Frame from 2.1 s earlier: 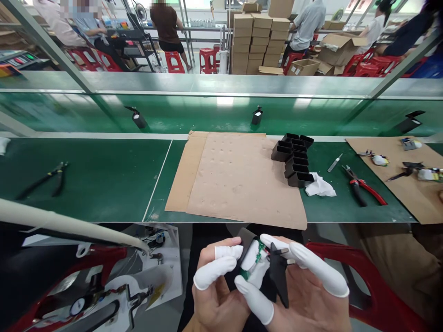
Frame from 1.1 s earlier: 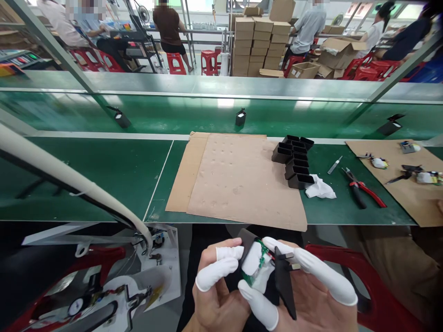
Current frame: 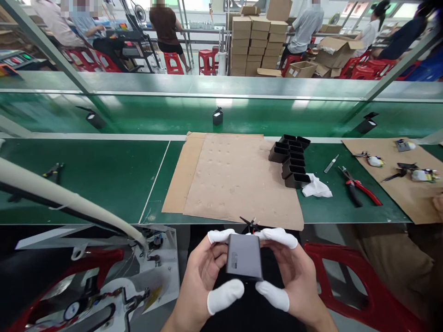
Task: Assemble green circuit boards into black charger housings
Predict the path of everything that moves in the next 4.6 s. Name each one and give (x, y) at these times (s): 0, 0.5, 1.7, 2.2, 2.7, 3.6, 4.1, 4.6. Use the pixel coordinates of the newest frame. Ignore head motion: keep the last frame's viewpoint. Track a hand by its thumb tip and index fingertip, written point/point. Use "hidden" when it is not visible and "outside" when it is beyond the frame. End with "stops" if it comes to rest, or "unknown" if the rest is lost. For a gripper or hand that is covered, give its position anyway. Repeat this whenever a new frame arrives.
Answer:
black charger housing: (244, 257) (240, 241) (212, 198) (213, 195) (215, 192) (252, 216) (307, 252) (321, 274)
green circuit board with black plug cover: (248, 231) (246, 220) (222, 187) (238, 186) (239, 177) (287, 195) outside outside
left hand: (240, 276)/(230, 237) (247, 261)/(228, 232) (215, 200)/(216, 191) unknown
right hand: (255, 281)/(267, 236) (251, 235)/(250, 214) (222, 188)/(233, 172) (250, 176)/(252, 170) (235, 178)/(238, 166) (294, 195)/(275, 192) unknown

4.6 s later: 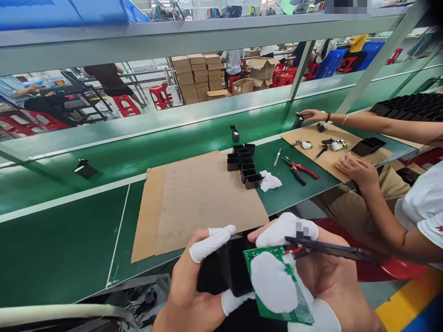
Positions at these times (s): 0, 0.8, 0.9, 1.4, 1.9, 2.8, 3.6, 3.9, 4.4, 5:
black charger housing: (234, 266) (229, 266) (229, 265) (227, 263) (227, 262) (224, 266) (217, 248) (219, 248) (184, 221) (178, 216)
green circuit board with black plug cover: (291, 256) (251, 272) (249, 272) (247, 267) (244, 265) (225, 260) hidden hidden (183, 215) (176, 208)
left hand: (246, 284)/(226, 236) (243, 277)/(229, 239) (242, 277)/(229, 238) (238, 275)/(229, 236) (239, 276)/(229, 237) (230, 286)/(214, 244) (203, 241)/(224, 236) (208, 243)/(225, 238) (188, 228)/(183, 220) (179, 224)/(182, 219)

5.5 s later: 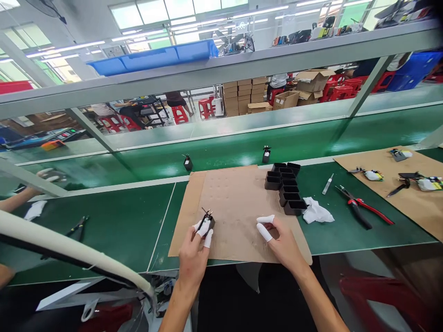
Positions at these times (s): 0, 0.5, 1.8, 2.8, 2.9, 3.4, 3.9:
black charger housing: (207, 225) (197, 226) (227, 242) (232, 233) stops
green circuit board with black plug cover: (206, 217) (194, 217) (237, 234) (245, 227) stops
left hand: (208, 233)/(210, 231) (199, 232)/(200, 232) (211, 252)/(229, 231) (214, 238)/(233, 228) (214, 239)/(231, 232) (213, 239)/(230, 231) (211, 237)/(225, 233)
right hand: (259, 224)/(257, 221) (259, 225)/(257, 221) (236, 248)/(238, 242) (243, 242)/(253, 236) (242, 243)/(253, 237) (241, 243)/(251, 240) (246, 243)/(255, 239)

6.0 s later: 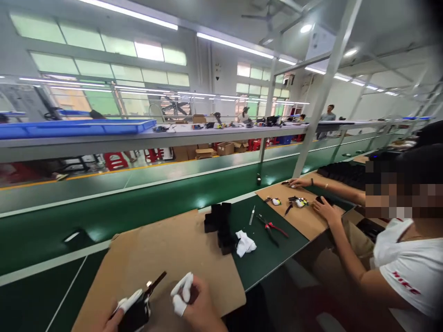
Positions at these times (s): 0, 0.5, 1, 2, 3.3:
green circuit board with black plug cover: hidden hidden hidden (147, 324) outside
red and black pliers: (270, 228) (270, 228) (268, 228) (208, 309) outside
right hand: (173, 292)/(183, 293) (228, 261)/(235, 270) (268, 232)/(271, 229) (220, 315)/(223, 331) outside

